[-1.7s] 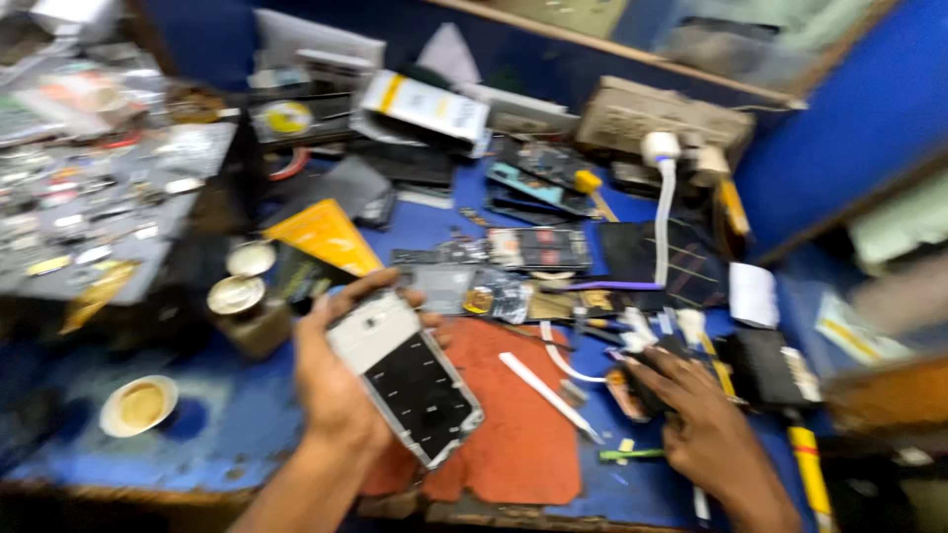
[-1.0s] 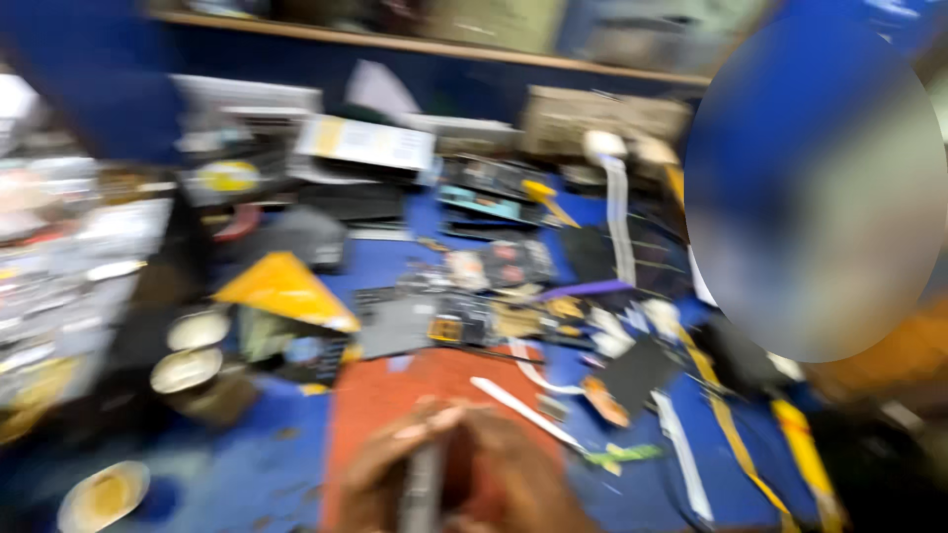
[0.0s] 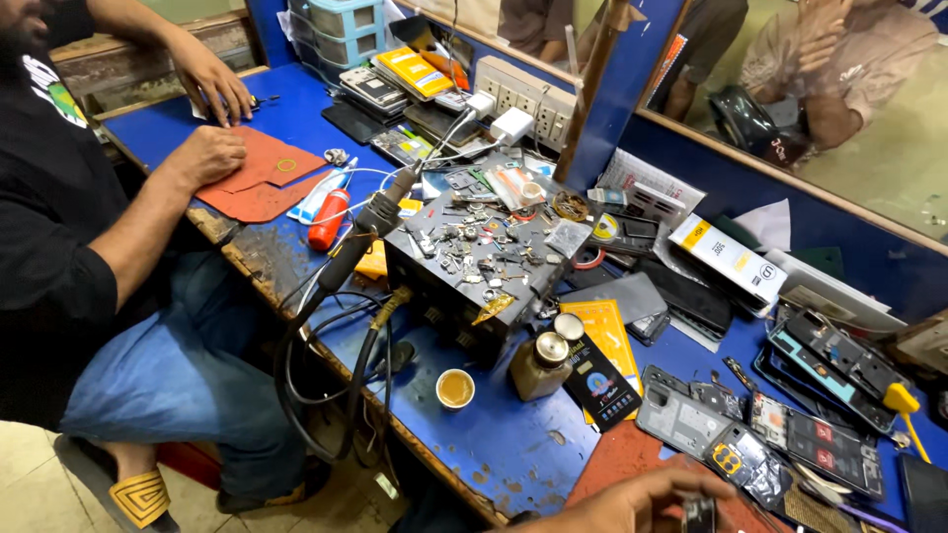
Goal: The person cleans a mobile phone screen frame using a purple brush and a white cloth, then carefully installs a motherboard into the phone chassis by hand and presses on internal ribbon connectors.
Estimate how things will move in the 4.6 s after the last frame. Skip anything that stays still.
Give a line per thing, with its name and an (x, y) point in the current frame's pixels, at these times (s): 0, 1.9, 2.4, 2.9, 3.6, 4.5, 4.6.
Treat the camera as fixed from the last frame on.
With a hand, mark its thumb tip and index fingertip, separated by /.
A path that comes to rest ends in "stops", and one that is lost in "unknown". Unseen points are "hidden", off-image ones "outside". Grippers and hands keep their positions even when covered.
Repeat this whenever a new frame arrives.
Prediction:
black and silver phone frame: (699, 515) hidden (573, 498) (579, 517) (650, 524) (653, 529) (653, 531)
cracked phone back with orange camera surround: (748, 466) (748, 466) (748, 466) (748, 466) (783, 486) (720, 409) (720, 409)
black and gold PRO card: (822, 512) (822, 512) (822, 512) (822, 512) (822, 512) (800, 500) (814, 505)
right hand: outside/(723, 507) outside outside outside outside (807, 494)/(801, 474) (839, 526)/(834, 504)

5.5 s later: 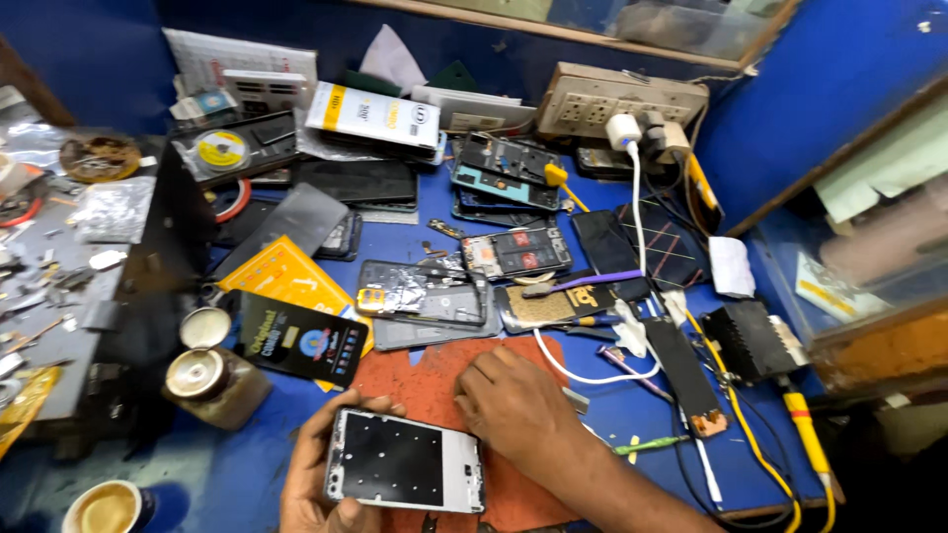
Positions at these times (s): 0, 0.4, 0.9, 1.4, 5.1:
black and gold PRO card: (555, 303) (555, 303) (568, 321) (633, 291) hidden
left hand: (356, 491)/(349, 396) (361, 487)/(352, 392) (356, 482)/(348, 391) (361, 479)/(350, 390) outside
right hand: (465, 402)/(471, 395) (556, 371)/(550, 360) (598, 335)/(589, 317) (663, 303)/(669, 291) (312, 449)/(323, 386)

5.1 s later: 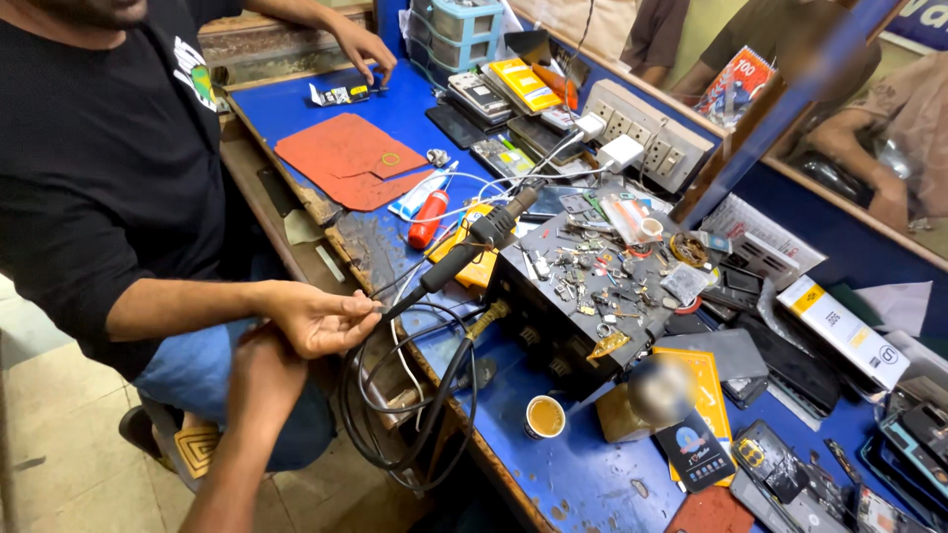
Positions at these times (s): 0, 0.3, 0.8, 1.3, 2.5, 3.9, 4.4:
left hand: (310, 340)/(309, 327) (365, 342)/(354, 314) outside outside outside outside outside
right hand: (646, 522)/(677, 489) (616, 523)/(645, 481) outside outside outside outside outside

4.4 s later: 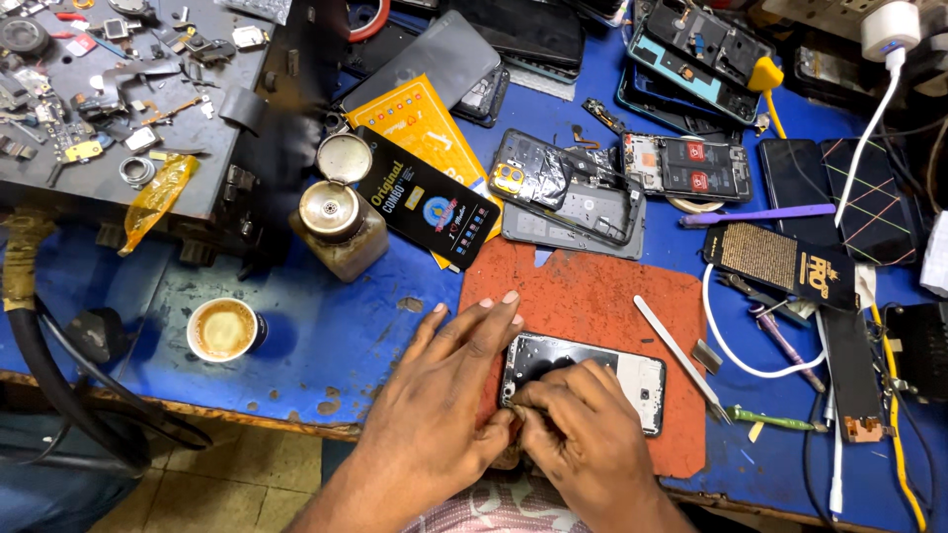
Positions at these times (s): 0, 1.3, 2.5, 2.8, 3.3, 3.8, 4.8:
black and silver phone frame: (585, 381) (582, 381) (582, 385) (582, 386) (592, 392) (580, 433) (562, 440)
small thin metal blade: (511, 410) (511, 412) (513, 413) (515, 416) (653, 369) (632, 353) (552, 332)
left hand: (506, 420)/(505, 292) (506, 421)/(504, 294) (503, 422)/(506, 296) (500, 420)/(507, 297) (521, 421)/(523, 305) (532, 321)/(581, 286) (525, 324)/(581, 301)
right hand: (524, 414)/(528, 393) (523, 421)/(526, 400) (522, 420)/(524, 397) (529, 434)/(527, 405) (667, 382)/(670, 370) (653, 376)/(663, 357) (559, 343)/(571, 334)

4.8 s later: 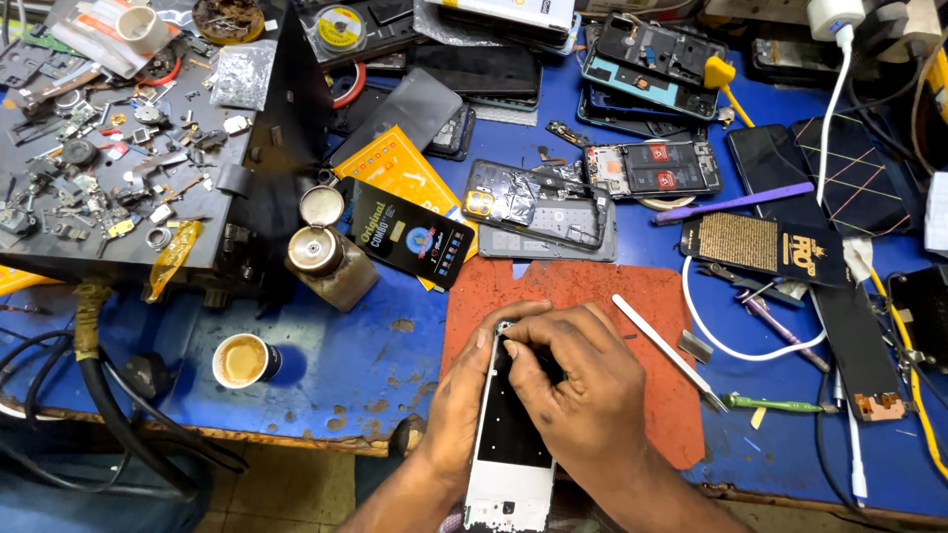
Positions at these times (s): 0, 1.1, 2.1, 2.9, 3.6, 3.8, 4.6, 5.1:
black and silver phone frame: (512, 429) (512, 421) (512, 385) (525, 372) (491, 369) (489, 381) (489, 379) (490, 369)
small thin metal blade: (505, 336) (506, 371) hidden hidden (514, 352) (471, 340) (460, 357) (452, 398)
left hand: (483, 332)/(540, 307) (479, 322)/(540, 308) (435, 321)/(498, 269) (452, 341)/(492, 259) (449, 314)/(495, 275) (451, 325)/(497, 305) (448, 323)/(501, 298) (448, 316)/(505, 300)
right hand: (514, 345)/(520, 336) (524, 382)/(529, 368) (557, 414)/(547, 408) (563, 396)/(543, 387) (538, 362)/(533, 340) (486, 353)/(490, 337) (470, 372)/(478, 358) (463, 411)/(471, 398)

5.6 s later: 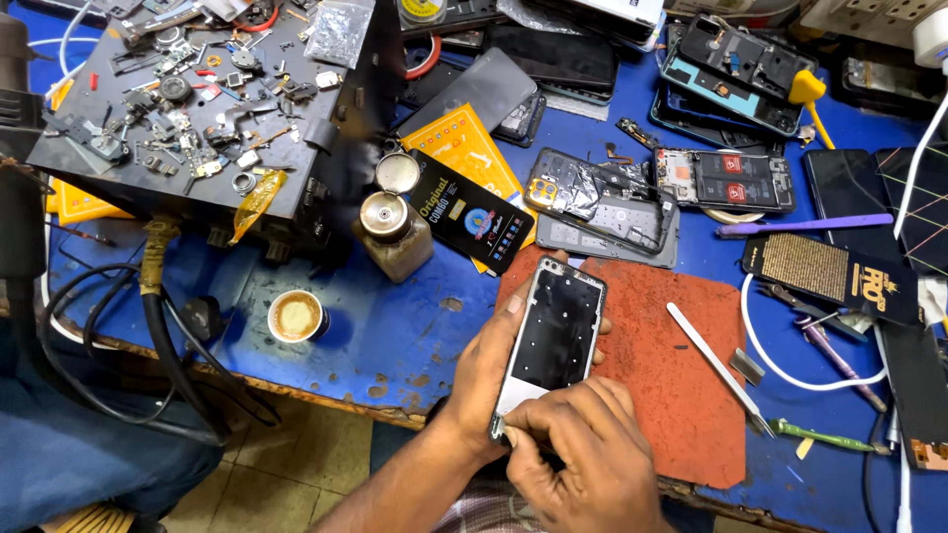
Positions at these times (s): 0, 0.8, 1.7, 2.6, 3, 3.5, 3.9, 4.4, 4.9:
black and silver phone frame: (548, 351) (550, 364) (647, 359) (630, 354) (632, 356) (634, 358) (637, 359) (643, 361) (647, 370)
small thin metal blade: (502, 423) (610, 397) (640, 408) (585, 310) (587, 317) (589, 318) (591, 311) (583, 339) (579, 368)
left hand: (510, 298)/(564, 273) (525, 294)/(591, 305) (617, 406)/(596, 287) (611, 394)/(589, 287) (608, 393)/(589, 290) (610, 394)/(586, 290) (610, 393)/(587, 291) (606, 392)/(594, 288) (616, 403)/(604, 289)
right hand: (514, 431)/(525, 424) (623, 401)/(626, 389) (660, 413)/(652, 403) (596, 322)/(600, 306) (600, 332)/(602, 315) (599, 326)/(606, 312) (603, 321)/(608, 311) (592, 348)/(601, 333) (592, 382)/(600, 364)

